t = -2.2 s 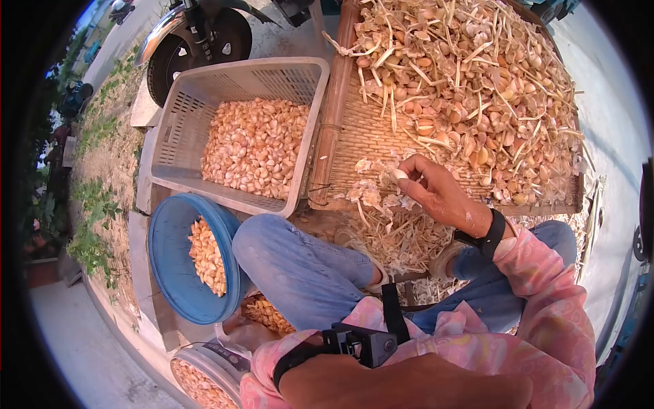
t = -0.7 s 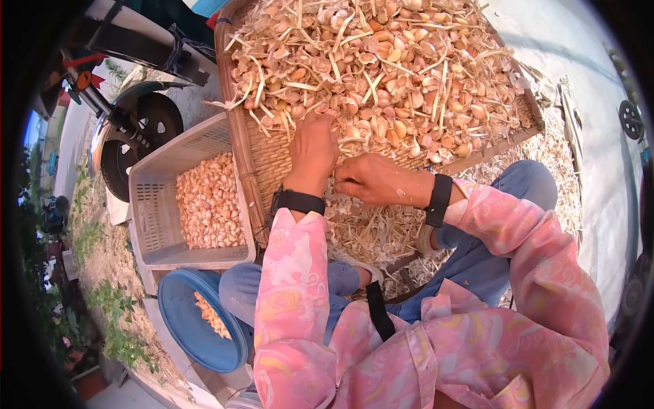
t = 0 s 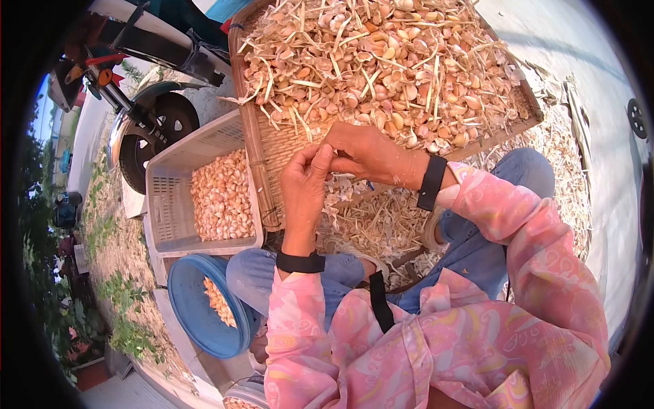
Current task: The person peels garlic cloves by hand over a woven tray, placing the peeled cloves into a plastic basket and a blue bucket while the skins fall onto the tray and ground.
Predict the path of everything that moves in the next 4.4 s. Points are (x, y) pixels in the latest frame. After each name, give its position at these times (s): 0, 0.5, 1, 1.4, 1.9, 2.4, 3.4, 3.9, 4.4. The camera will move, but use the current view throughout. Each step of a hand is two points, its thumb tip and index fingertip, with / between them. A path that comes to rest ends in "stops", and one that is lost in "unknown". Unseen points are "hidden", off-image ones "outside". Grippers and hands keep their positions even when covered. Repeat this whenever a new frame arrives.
pale garlic clove: hidden (310, 167) (320, 183) (328, 197) hidden hidden hidden hidden hidden
left hand: (321, 148)/(326, 146) (293, 154)/(309, 151) (314, 162)/(324, 173) (318, 167)/(337, 171) (191, 205)/(195, 212) (273, 164)/(281, 159) (286, 236)/(298, 204) outside (208, 406)/(211, 382)
right hand: (329, 168)/(327, 152) (325, 159)/(323, 154) (330, 159)/(322, 156) (331, 163)/(326, 155) (321, 124)/(311, 117) (309, 144)/(299, 132) (322, 143)/(317, 135) (308, 166)/(304, 158) (313, 196)/(311, 188)

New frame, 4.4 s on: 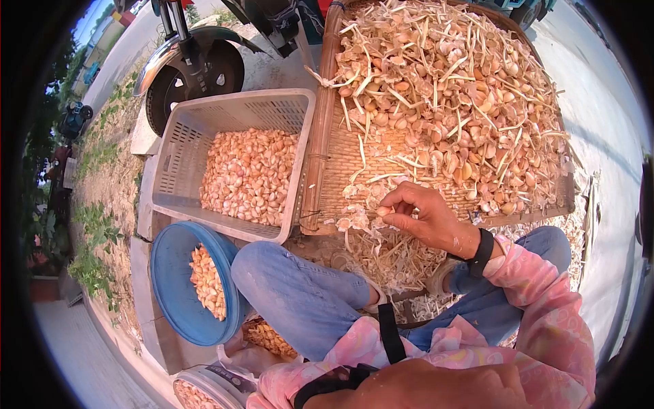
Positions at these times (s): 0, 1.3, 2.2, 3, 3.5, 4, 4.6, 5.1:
small garlic clove: (384, 212) hidden (397, 171) hidden hidden hidden hidden hidden
pale garlic clove: hidden hidden hidden hidden (405, 150) (421, 195) (414, 206) (421, 213)
left hand: outside (413, 211)/(414, 200) (403, 178)/(403, 167) (348, 159)/(341, 139) (406, 150)/(405, 145) (412, 192)/(413, 182) (407, 193)/(415, 192) (416, 213)/(420, 207)
right hand: (387, 220)/(386, 210) (416, 205)/(420, 205) (430, 190)/(430, 184) (410, 249)/(411, 245) (429, 179)/(427, 170) (426, 204)/(428, 190) (420, 199)/(424, 191) (432, 185)/(427, 198)

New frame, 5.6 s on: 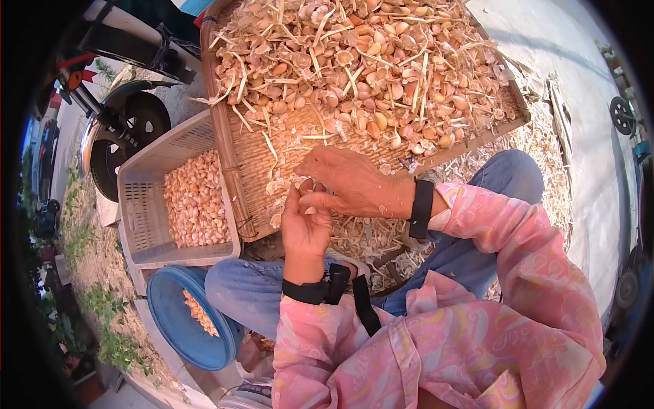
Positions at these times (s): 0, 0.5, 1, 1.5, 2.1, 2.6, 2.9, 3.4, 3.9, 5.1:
white garlic clove: hidden hidden (312, 141) (285, 193) hidden hidden hidden hidden hidden hidden
left hand: (278, 187)/(296, 177) (302, 133)/(299, 122) (302, 141)/(309, 129) (259, 178)/(268, 168) (354, 130)/(354, 118) (322, 138)/(322, 128) (314, 147)/(321, 145) (275, 171)/(289, 164) (298, 136)/(298, 126) (275, 185)/(288, 172)
right hand: (314, 190)/(305, 168) (332, 145)/(324, 134) (315, 150)/(306, 134) (309, 210)/(297, 178) (371, 161)/(369, 154) (360, 142)/(356, 136) (342, 146)/(345, 144) (330, 170)/(343, 167) (315, 134)/(310, 127) (290, 154)/(282, 148)

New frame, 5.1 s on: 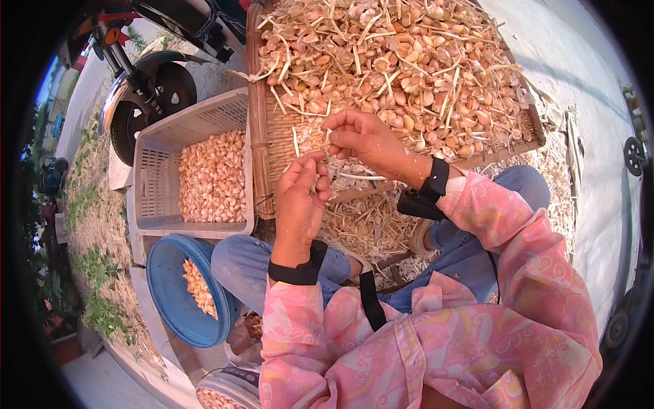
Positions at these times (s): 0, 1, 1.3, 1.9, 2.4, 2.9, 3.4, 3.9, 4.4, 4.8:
papery garlic clove: hidden hidden hidden hidden (320, 158) (338, 158) (329, 163) (326, 168) (322, 172) hidden
left hand: (308, 162)/(322, 152) (306, 127)/(300, 120) (330, 129)/(325, 125) (234, 206)/(235, 202) (319, 167)/(313, 150) (340, 164)/(337, 156) (328, 168)/(333, 160) (336, 178)/(336, 167) (318, 175)/(322, 159) (192, 180)/(197, 172)
right hand: (327, 135)/(319, 130) (323, 118)/(321, 107) (337, 131)/(333, 121) (352, 132)/(349, 125) (329, 163)/(323, 152) (345, 166)/(347, 151) (342, 173)/(344, 156) (333, 165)/(339, 166) (341, 191)/(344, 189) (364, 218)/(369, 211)

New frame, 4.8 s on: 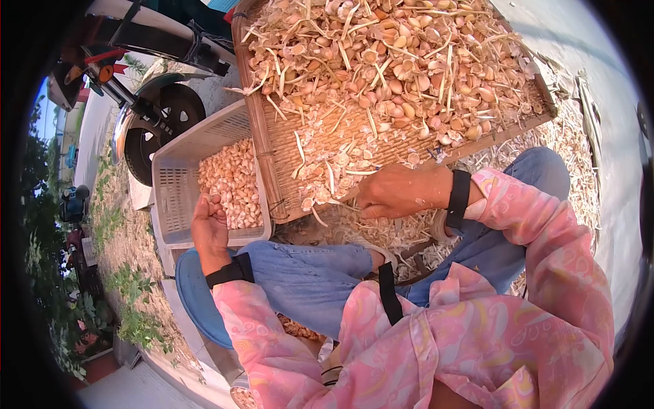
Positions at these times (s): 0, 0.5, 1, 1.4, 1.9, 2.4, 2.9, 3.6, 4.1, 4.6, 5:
cream garlic clove: hidden hidden hidden hidden hidden (329, 126) (337, 144) (311, 157) (320, 168) (329, 180) (324, 189)
plump garlic clove: hidden hidden hidden hidden hidden hidden hidden (337, 140) (336, 162) (326, 164) (320, 174)
left hand: (205, 196)/(209, 187) (307, 105)/(298, 101) (269, 226)/(262, 225) (298, 344)/(290, 345) (284, 186)/(280, 184) (329, 126)/(332, 122) (328, 147)/(329, 142) (299, 148)/(316, 142) (321, 151)/(336, 153) (313, 159)/(331, 158) (300, 174)/(315, 164)
right hand: (370, 215)/(376, 207) (356, 186)/(362, 179) (357, 148)/(357, 143) (315, 127)/(295, 114) (361, 128)/(348, 121) (345, 131)/(335, 114) (340, 159)/(338, 138) (339, 157)/(347, 142) (341, 170)/(341, 154) (333, 159)/(346, 161) (357, 122)/(349, 131)

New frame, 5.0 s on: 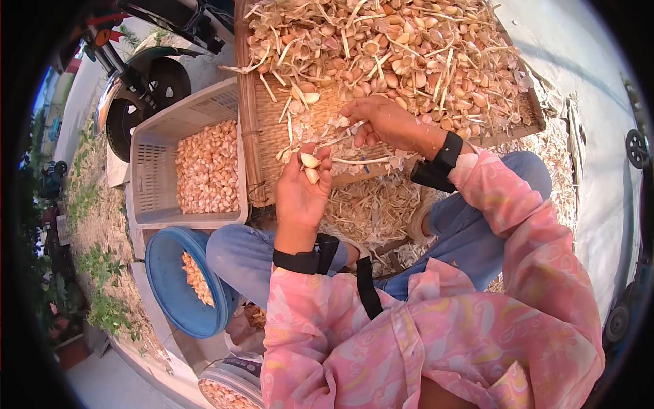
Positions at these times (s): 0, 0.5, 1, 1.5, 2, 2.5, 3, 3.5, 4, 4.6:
white garlic clove: (311, 98) (294, 92) (320, 98) (345, 105) (345, 110) (338, 117) (334, 105) hidden hidden hidden
tan garlic clove: hidden hidden hidden hidden hidden hidden hidden hidden (336, 144) (322, 148)
left hand: (288, 158)/(305, 149) (230, 122)/(236, 118) (231, 125)/(232, 118) (331, 110)/(329, 104) (346, 128)/(342, 134) (324, 133)/(335, 132) (308, 150)/(304, 146) outside outside (315, 150)/(316, 140)
right hand: (353, 112)/(343, 120) (293, 112)/(298, 113) (323, 105)/(313, 98) (349, 104)/(343, 98) (346, 114)/(345, 106) (347, 110)/(337, 109) (321, 124)/(325, 133) (336, 118)/(328, 105) (339, 149)/(337, 138) (323, 158)/(327, 143)

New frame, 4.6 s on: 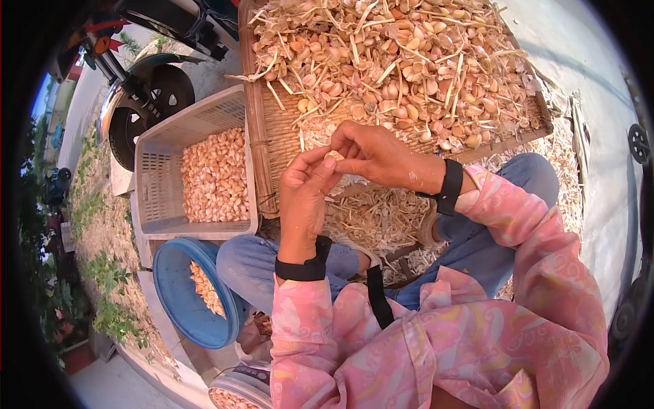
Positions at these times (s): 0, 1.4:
tan garlic clove: (334, 156) (333, 183)
left hand: (327, 158)/(328, 147) (294, 162)/(319, 155)
right hand: (336, 167)/(339, 151) (329, 149)/(312, 144)

